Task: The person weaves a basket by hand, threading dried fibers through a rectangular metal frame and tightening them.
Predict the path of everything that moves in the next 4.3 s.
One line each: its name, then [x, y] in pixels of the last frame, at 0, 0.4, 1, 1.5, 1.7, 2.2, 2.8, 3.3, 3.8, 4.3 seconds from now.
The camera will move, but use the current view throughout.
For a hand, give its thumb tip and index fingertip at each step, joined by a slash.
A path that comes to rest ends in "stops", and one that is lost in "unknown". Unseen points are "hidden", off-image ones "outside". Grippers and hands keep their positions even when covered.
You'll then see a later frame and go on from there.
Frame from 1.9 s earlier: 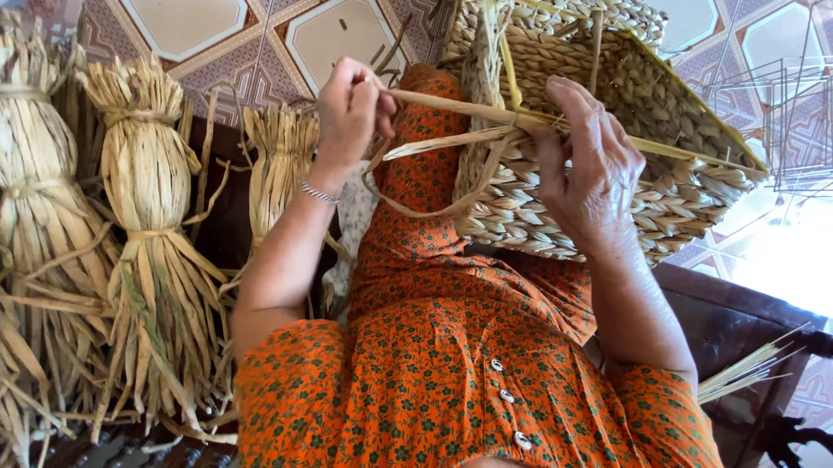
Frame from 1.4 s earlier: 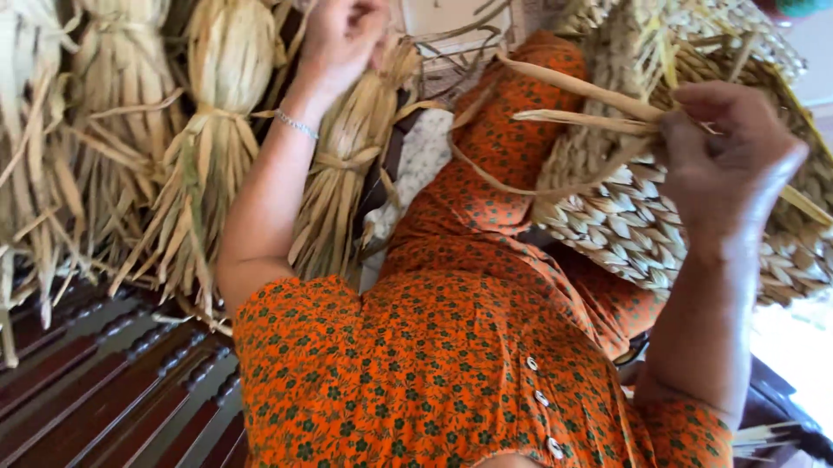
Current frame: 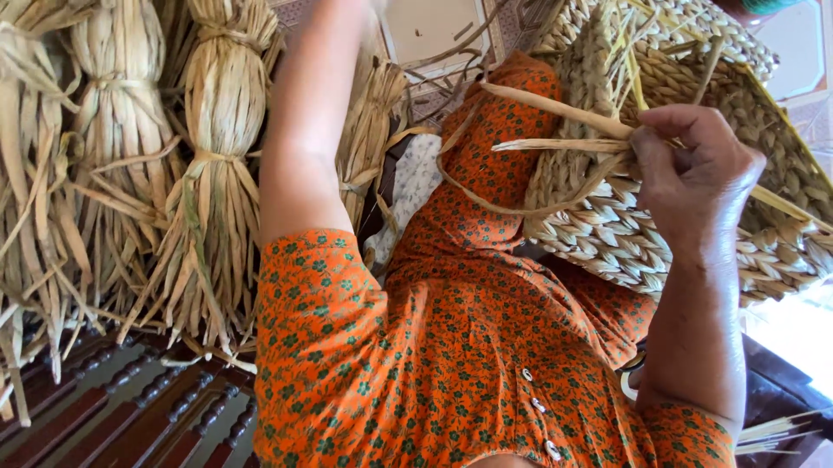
woven basket with yellow metal frame: [670, 175] [703, 176] [723, 182] [722, 177] [718, 178] [717, 188] [698, 161] [661, 132] [665, 119] [650, 118]
dried fiber weaving strands: [566, 127] [567, 121] [538, 93] [545, 111] [536, 102] [584, 101] [746, 158] [704, 196] [673, 206] [690, 207]
right hand: [646, 125]/[649, 118] [653, 129]/[661, 121] [670, 134]/[660, 117] [645, 125]/[655, 103] [643, 128]/[658, 110] [651, 128]/[679, 133] outside outside [760, 216]/[779, 207] [751, 209]/[761, 206]

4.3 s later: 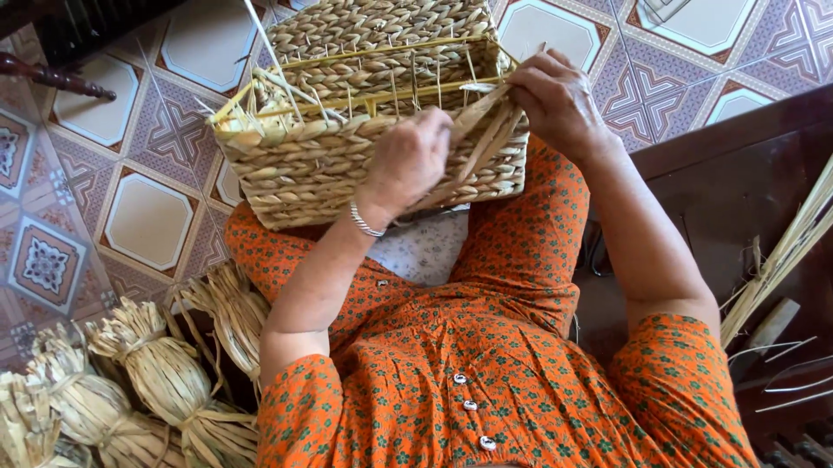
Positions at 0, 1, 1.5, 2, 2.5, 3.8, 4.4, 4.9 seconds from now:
dried fiber weaving strands: [475, 137] [457, 102] [478, 136] [481, 147] [479, 142] [417, 101] [386, 140] [410, 164]
left hand: [453, 128]/[451, 130] [490, 119]/[489, 113] [457, 100]/[464, 77] [450, 91]/[447, 78] [453, 133]/[460, 115] [473, 105]/[472, 97] [442, 120]/[452, 89] [482, 159]/[486, 148]
right hand: [512, 89]/[511, 82] [514, 87]/[511, 85] [496, 94]/[498, 92] [497, 93]/[504, 95] [501, 78]/[521, 61] [500, 105]/[498, 89] [494, 112]/[488, 106] [496, 96]/[503, 101]

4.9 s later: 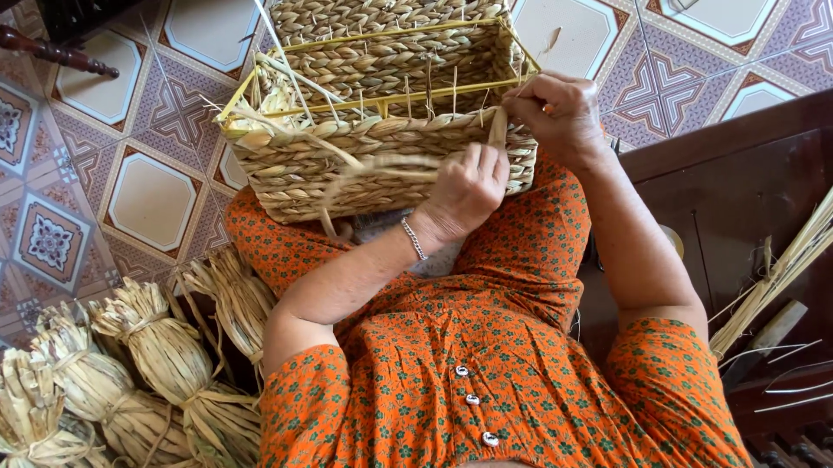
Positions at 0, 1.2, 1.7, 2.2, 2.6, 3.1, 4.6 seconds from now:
woven basket with yellow metal frame: [380, 124] [381, 119] [380, 122] [381, 118] [380, 119] [374, 122] [399, 141]
dried fiber weaving strands: [416, 162] [429, 108] [439, 85] [433, 92] [447, 112] [434, 142] [414, 183]
left hand: [490, 159]/[494, 147] [432, 117]/[421, 107] [460, 118]/[462, 116] [486, 119]/[477, 116] [438, 106]/[438, 89] [399, 158]/[396, 166] [249, 268]/[250, 277]
right hand: [506, 96]/[513, 101] [487, 111]/[491, 103] [502, 97]/[502, 93] [497, 93]/[497, 89] [489, 104]/[485, 98] [484, 86]/[491, 94] [507, 99]/[495, 107]

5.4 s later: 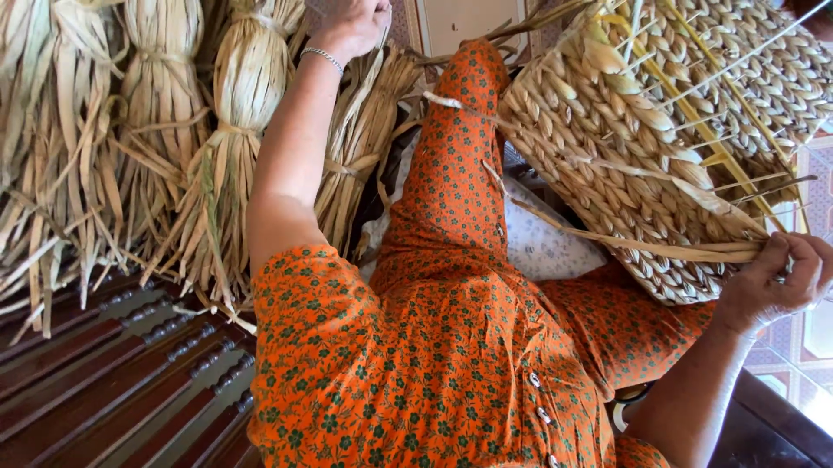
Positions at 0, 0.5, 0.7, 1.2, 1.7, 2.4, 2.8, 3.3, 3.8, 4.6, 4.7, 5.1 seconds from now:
woven basket with yellow metal frame: [644, 162] [650, 158] [656, 156] [715, 124] [740, 138] [730, 141] [732, 139] [742, 141] [736, 139] [752, 145] [767, 145] [745, 139]
dried fiber weaving strands: [657, 218] [665, 228] [675, 226] [734, 227] [718, 204] [687, 159] [714, 140] [737, 144] [726, 171] [680, 161] [681, 161] [709, 132]
right hand: [783, 243]/[777, 245] [778, 248]/[773, 253] [787, 250]/[791, 245] [793, 223]/[803, 228] [802, 230]/[819, 233] [795, 230]/[819, 210] [799, 215]/[804, 212] [800, 217]/[813, 214] [770, 212]/[778, 212] [792, 207]/[805, 195] [787, 226]/[813, 206] [779, 203]/[790, 203]

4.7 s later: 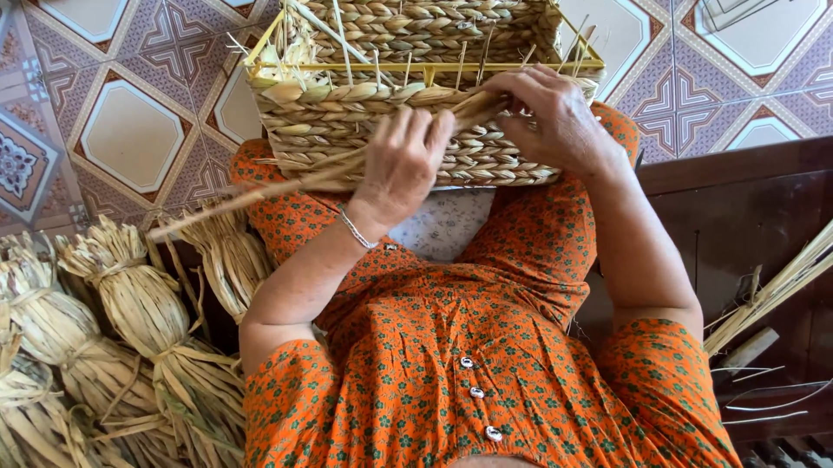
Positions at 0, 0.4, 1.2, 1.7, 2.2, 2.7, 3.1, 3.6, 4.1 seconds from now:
dried fiber weaving strands: [404, 137] [387, 111] [406, 78] [413, 69] [412, 101] [410, 128] [401, 123] [401, 98] [399, 100]
left hand: [440, 127]/[443, 111] [476, 134]/[476, 123] [483, 93]/[479, 68] [469, 121]/[468, 119] [418, 92]/[414, 85] [351, 165]/[339, 155] [451, 169]/[445, 146] [465, 122]/[466, 105] [459, 107]/[460, 107]
right hand: [504, 110]/[493, 88] [496, 94]/[497, 90] [503, 92]/[502, 87] [495, 87]/[494, 81] [481, 102]/[483, 99] [488, 81]/[497, 78] [482, 85]/[469, 80] [481, 90]/[482, 81] [479, 83]/[476, 76]

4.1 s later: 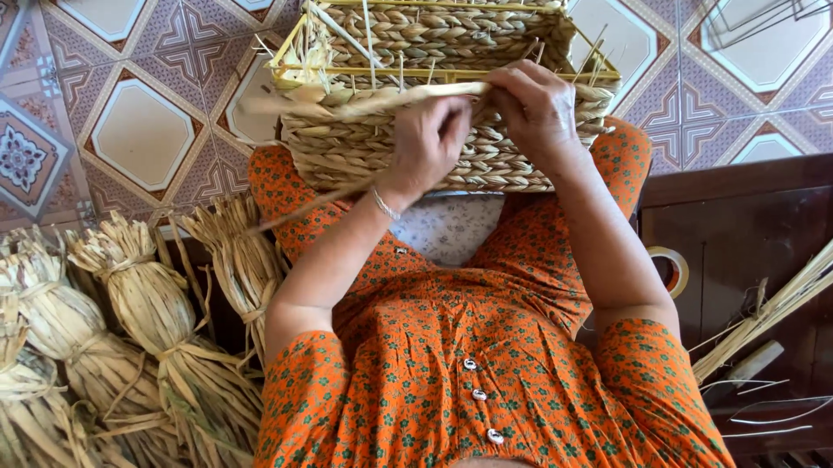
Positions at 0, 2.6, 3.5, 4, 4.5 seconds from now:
woven basket with yellow metal frame: [440, 94] [454, 121] [438, 107] [442, 108] [444, 104]
dried fiber weaving strands: [410, 99] [451, 133] [408, 114] [383, 128] [433, 160]
left hand: [470, 109]/[470, 108] [388, 84]/[379, 79] [436, 170]/[427, 144] [364, 131]/[349, 118] [442, 126]/[447, 112]
right hand: [490, 85]/[488, 78] [520, 99]/[519, 96] [498, 82]/[497, 65] [466, 130]/[462, 109] [474, 156]/[475, 146]

